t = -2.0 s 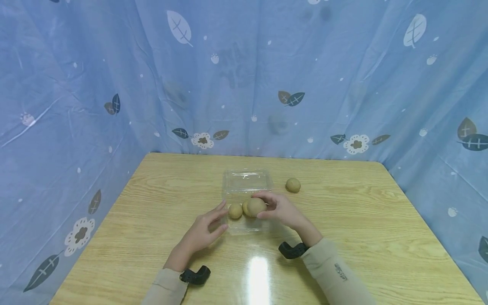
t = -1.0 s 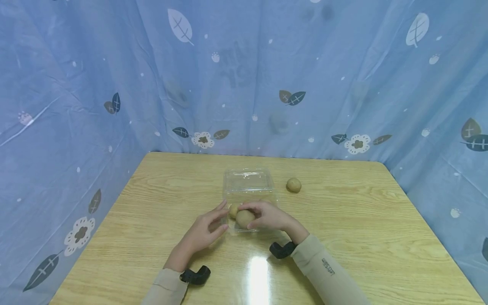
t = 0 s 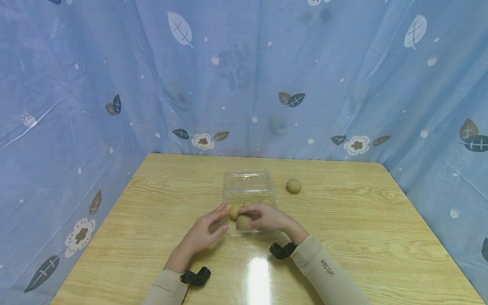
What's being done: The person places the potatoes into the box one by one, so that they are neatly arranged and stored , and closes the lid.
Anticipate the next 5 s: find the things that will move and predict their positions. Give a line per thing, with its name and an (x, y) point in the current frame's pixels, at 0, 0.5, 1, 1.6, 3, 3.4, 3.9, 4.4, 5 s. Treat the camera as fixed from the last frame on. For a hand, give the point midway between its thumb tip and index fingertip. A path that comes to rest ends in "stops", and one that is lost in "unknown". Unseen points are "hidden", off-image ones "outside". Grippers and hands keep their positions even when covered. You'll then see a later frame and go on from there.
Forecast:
right hand: (242, 221) (243, 217) (251, 208) (280, 192) (300, 183) (297, 184) (296, 183) unknown

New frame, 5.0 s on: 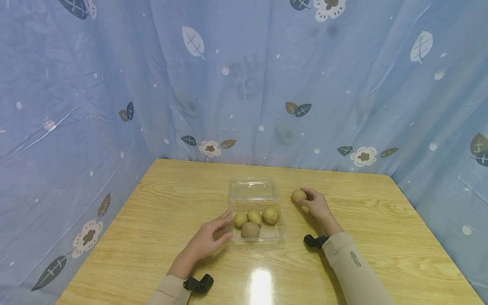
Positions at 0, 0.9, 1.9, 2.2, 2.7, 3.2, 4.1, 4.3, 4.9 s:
yellow potato: (299, 197) (295, 194) (282, 204) (278, 210) (271, 216) (270, 221) (268, 229) stops
right hand: (301, 194) (295, 191) (283, 203) (278, 209) (272, 216) (270, 221) (270, 231) stops

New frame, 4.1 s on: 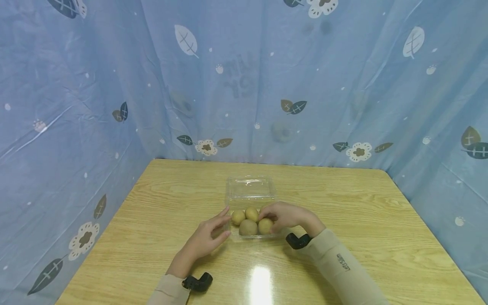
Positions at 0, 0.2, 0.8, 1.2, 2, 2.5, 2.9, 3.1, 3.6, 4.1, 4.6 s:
right hand: (267, 228) (267, 228) (266, 227) (263, 223) (274, 198) (281, 193) (283, 192) (282, 192) (279, 192) (277, 190) (277, 186)

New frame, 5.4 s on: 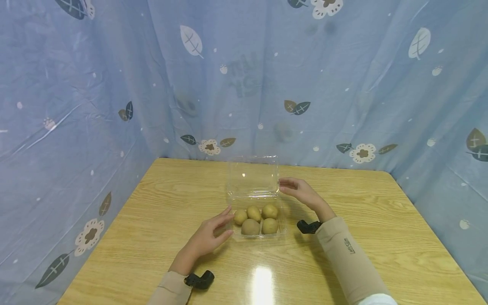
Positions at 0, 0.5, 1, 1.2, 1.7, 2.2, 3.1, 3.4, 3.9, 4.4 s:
clear plastic box's hinged lid: (253, 176) (254, 177) (254, 180) (255, 183) (255, 192) (255, 203) (255, 212) stops
right hand: (282, 185) (283, 187) (285, 190) (285, 192) (287, 197) (287, 203) (283, 211) (283, 214) stops

